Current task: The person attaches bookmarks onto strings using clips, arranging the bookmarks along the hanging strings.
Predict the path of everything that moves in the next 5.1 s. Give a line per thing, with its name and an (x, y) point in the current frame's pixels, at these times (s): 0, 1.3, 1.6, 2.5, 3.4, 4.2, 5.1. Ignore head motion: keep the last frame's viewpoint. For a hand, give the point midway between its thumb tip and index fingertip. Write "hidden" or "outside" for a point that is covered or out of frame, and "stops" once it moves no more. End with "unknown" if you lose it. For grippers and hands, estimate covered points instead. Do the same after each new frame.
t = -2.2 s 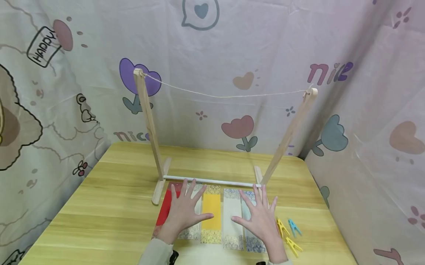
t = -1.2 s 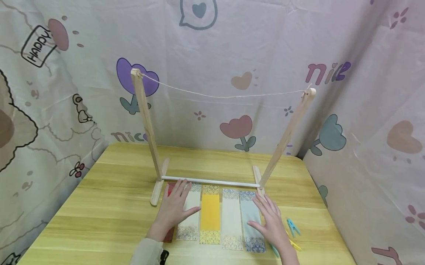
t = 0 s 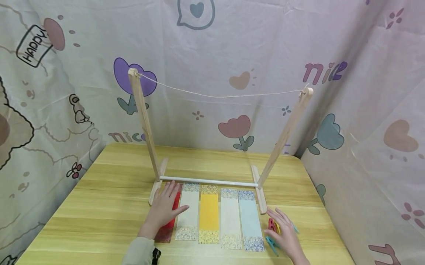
red bookmark: (171, 219) (171, 219) (171, 219) (171, 219) (162, 216) (160, 220) (162, 221)
left hand: (178, 197) (171, 197) (171, 197) (169, 199) stops

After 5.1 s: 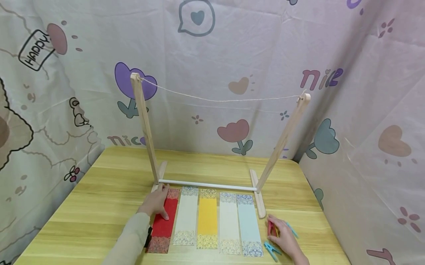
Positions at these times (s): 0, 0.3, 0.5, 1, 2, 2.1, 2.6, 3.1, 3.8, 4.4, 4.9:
red bookmark: (164, 221) (165, 220) (165, 220) (165, 219) (163, 213) (164, 212) (169, 203) (177, 197) (185, 194) (190, 191) (194, 188)
red clothespin: (271, 227) (271, 224) (272, 220) (273, 217) (275, 215) (275, 214) (280, 209) (280, 203) (281, 190) (279, 181) (280, 173)
left hand: (164, 203) (163, 204) (163, 204) (164, 200) (164, 195) (165, 195) (168, 186) (177, 180) (184, 178) (190, 176) (195, 172)
right hand: (265, 230) (266, 227) (269, 225) (272, 222) (273, 219) (273, 218) (279, 213) (279, 205) (281, 193) (280, 183) (280, 176)

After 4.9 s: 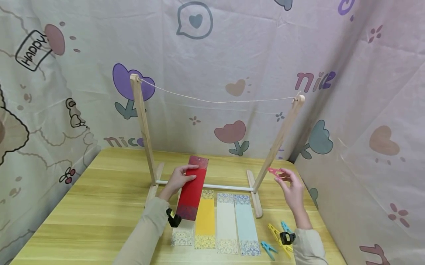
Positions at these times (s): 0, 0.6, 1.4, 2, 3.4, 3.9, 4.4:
red bookmark: (193, 188) (198, 182) (207, 177) (212, 174) (225, 161) (230, 155) (236, 146)
red clothespin: (276, 172) (277, 163) (282, 149) (284, 138) (288, 117) (290, 105) (288, 95)
left hand: (193, 172) (198, 166) (208, 162) (214, 159) (228, 146) (234, 139) (239, 132)
right hand: (276, 175) (278, 166) (284, 152) (288, 140) (293, 117) (294, 103) (292, 92)

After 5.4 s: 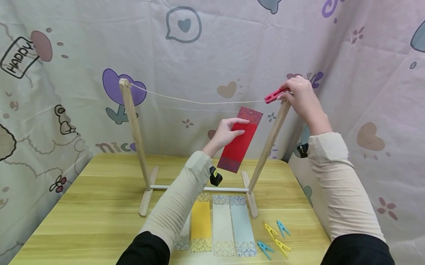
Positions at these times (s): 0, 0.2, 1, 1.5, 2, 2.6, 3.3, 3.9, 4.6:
red bookmark: (240, 140) (241, 140) (244, 139) (246, 137) (248, 137) (247, 136) (251, 136) stops
red clothespin: (274, 96) (273, 96) (267, 103) (265, 106) (264, 107) (264, 106) (260, 108) stops
left hand: (244, 126) (245, 126) (249, 125) (252, 124) (253, 124) (250, 126) (240, 128) (228, 131) (215, 139)
right hand: (276, 92) (275, 92) (270, 97) (267, 99) (266, 101) (263, 103) (266, 100) (274, 97) (278, 110)

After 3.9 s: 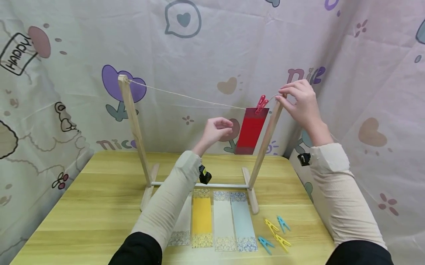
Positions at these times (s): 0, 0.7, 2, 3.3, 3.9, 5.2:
left hand: (229, 127) (215, 136) (200, 158) (189, 175) (185, 187) (178, 206)
right hand: (275, 93) (279, 106) (263, 157) (257, 198) (251, 219) (257, 243)

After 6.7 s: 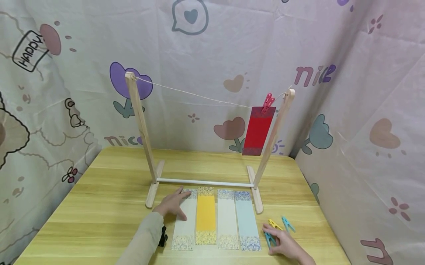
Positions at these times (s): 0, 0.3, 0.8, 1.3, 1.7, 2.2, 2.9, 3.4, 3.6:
blue clothespin: (269, 239) (269, 237) (267, 236) (266, 235) (266, 233) (267, 229) (267, 223) (268, 219) (269, 219)
left hand: (184, 208) (184, 208) (183, 206) (183, 205) (182, 205) (181, 206) (182, 204) (181, 200) (181, 198)
right hand: (261, 244) (260, 242) (261, 241) (260, 240) (260, 238) (262, 233) (266, 226) (269, 223) (268, 222)

